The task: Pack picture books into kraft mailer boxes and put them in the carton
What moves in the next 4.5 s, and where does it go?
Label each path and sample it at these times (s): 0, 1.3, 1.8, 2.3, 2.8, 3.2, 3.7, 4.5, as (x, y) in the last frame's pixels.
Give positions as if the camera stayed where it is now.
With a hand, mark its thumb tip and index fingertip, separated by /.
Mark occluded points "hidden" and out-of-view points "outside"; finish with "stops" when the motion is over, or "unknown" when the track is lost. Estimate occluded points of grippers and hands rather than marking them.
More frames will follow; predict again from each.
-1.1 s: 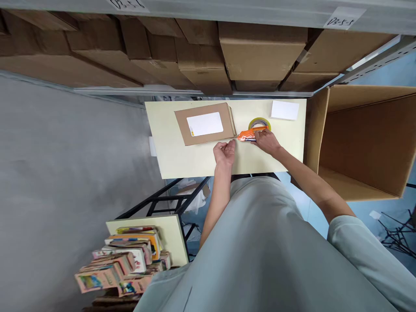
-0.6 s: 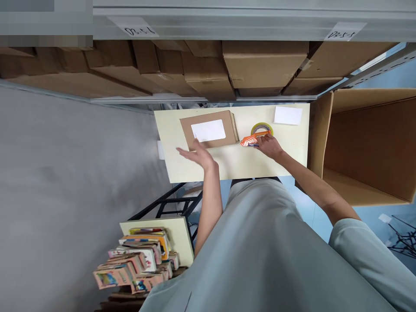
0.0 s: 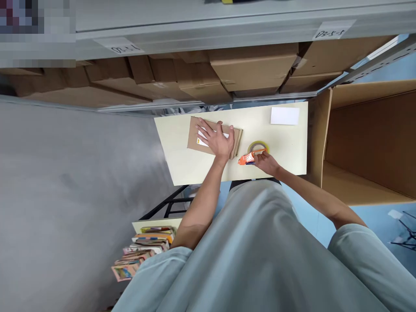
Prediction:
kraft mailer box with white label: (213, 138) (227, 143) (234, 145) (236, 150) (230, 149) (228, 148) (233, 154) (227, 146)
orange and blue tape dispenser: (254, 155) (253, 155) (268, 160) (273, 139) (266, 159) (263, 163) (278, 145) (260, 156)
left hand: (231, 128)/(221, 123) (244, 134)/(215, 122) (251, 148)/(239, 128) (250, 159)/(242, 135) (253, 147)/(245, 130) (252, 150)/(249, 135) (254, 163)/(255, 148) (233, 132)/(201, 130)
right hand: (255, 162)/(255, 157) (260, 159)/(255, 154) (269, 166)/(269, 160) (276, 141)/(272, 138) (266, 165)/(267, 160) (265, 170)/(265, 166) (282, 149)/(278, 143) (266, 160)/(262, 156)

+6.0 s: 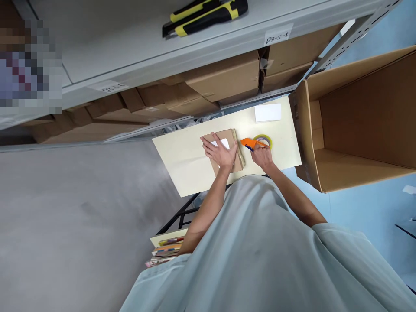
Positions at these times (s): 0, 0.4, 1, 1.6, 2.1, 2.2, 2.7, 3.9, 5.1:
kraft mailer box with white label: (223, 152) (224, 153) (224, 152) (224, 156) (202, 173) (202, 173) (202, 173) (228, 159) (227, 156)
orange and blue tape dispenser: (256, 143) (259, 141) (256, 139) (263, 122) (89, 35) (50, 10) (46, 5) (56, 9) (56, 9)
left hand: (236, 141)/(212, 133) (238, 146)/(218, 133) (238, 144)/(217, 133) (238, 147)/(220, 132) (146, 112)/(115, 70) (115, 90)/(63, 32) (118, 94)/(79, 48) (204, 161)/(208, 157) (234, 172)/(230, 155)
right hand: (254, 151)/(257, 146) (262, 148)/(261, 143) (257, 149)/(257, 143) (251, 130)/(264, 126) (111, 76)/(119, 30) (65, 44)/outside (42, 18)/outside (252, 149)/(251, 147) (238, 168)/(231, 155)

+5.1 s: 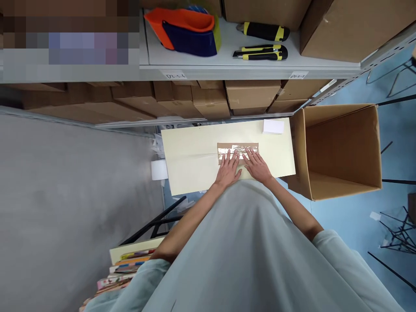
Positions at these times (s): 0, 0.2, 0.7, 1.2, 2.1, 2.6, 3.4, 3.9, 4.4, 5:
kraft mailer box with white label: (238, 153) (238, 152) (238, 153) (238, 153) (237, 154) (241, 152) (240, 160) (245, 161) (274, 160) (341, 157)
left hand: (241, 169)/(240, 154) (243, 168)/(244, 153) (237, 166)/(240, 153) (238, 169)/(238, 153) (226, 161)/(212, 146) (223, 160)/(220, 151) (218, 165)/(224, 164) (224, 161)/(226, 157) (254, 155)/(252, 152) (331, 149)/(328, 146)
right hand: (245, 166)/(241, 154) (246, 163)/(245, 151) (248, 164)/(239, 154) (243, 163)/(239, 153) (252, 160)/(251, 151) (257, 157)/(257, 151) (260, 164)/(256, 161) (264, 162)/(262, 162) (296, 171)/(292, 164) (345, 172)/(336, 171)

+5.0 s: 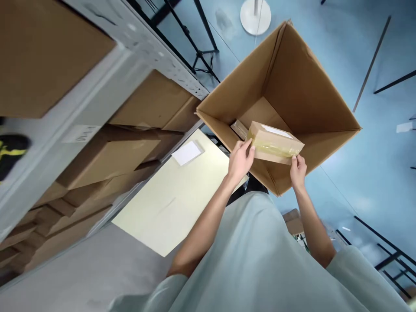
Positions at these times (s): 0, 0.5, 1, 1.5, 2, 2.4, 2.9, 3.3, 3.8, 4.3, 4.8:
kraft mailer box with white label: (274, 144) (265, 140) (255, 124) (245, 120) (241, 114) hidden hidden hidden hidden hidden hidden
left hand: (251, 148)/(251, 140) (255, 140)/(253, 136) (248, 123)/(246, 117) (242, 122)/(238, 115) (251, 128)/(251, 122) (180, 209)/(182, 202) outside outside outside outside outside
right hand: (293, 157)/(288, 156) (273, 149)/(273, 150) (259, 133)/(258, 134) (248, 130)/(249, 130) (248, 135)/(248, 135) (204, 185)/(208, 172) outside outside outside outside outside

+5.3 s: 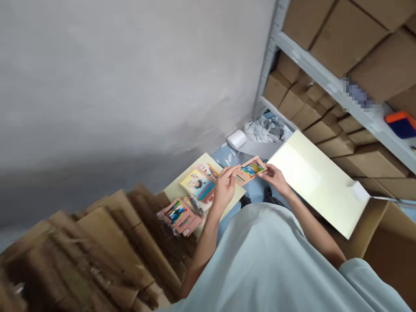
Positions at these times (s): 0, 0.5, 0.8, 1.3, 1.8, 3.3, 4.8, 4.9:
pink picture book with landscape cover: (250, 170) (339, 172) (362, 168) (356, 162) (357, 161) (358, 165) stops
left hand: (235, 172)/(241, 167) (336, 158)/(334, 147) (351, 169)/(342, 164) (346, 160)/(340, 157) (351, 157)/(342, 154) (365, 163)/(353, 161) (363, 165)/(350, 165) (362, 164)/(349, 163)
right hand: (259, 175)/(260, 169) (351, 177)/(341, 177) (377, 177)/(365, 178) (368, 170)/(354, 170) (367, 169)/(357, 169) (363, 173)/(354, 173) (374, 175)/(357, 174) (372, 175)/(357, 171)

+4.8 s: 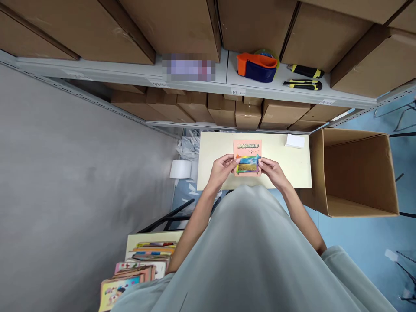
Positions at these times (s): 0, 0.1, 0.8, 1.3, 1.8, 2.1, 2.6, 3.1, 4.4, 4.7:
pink picture book with landscape cover: (248, 158) (247, 158) (248, 166) (248, 163) (250, 158) (249, 165) (245, 158) (253, 159) (216, 148) (207, 142)
left hand: (242, 159)/(240, 160) (241, 159)/(239, 158) (242, 164)/(238, 168) (236, 160)/(239, 163) (241, 165)/(238, 159) (235, 163)/(238, 166) (237, 160)/(236, 157) (252, 168)/(253, 163) (210, 155)/(208, 151) (203, 149)/(200, 147)
right hand: (259, 163)/(253, 163) (258, 163)/(253, 158) (257, 162)/(259, 168) (261, 162)/(258, 162) (257, 165)/(259, 156) (259, 162)/(258, 164) (254, 160)/(253, 160) (240, 163)/(241, 156) (221, 154)/(223, 146) unknown

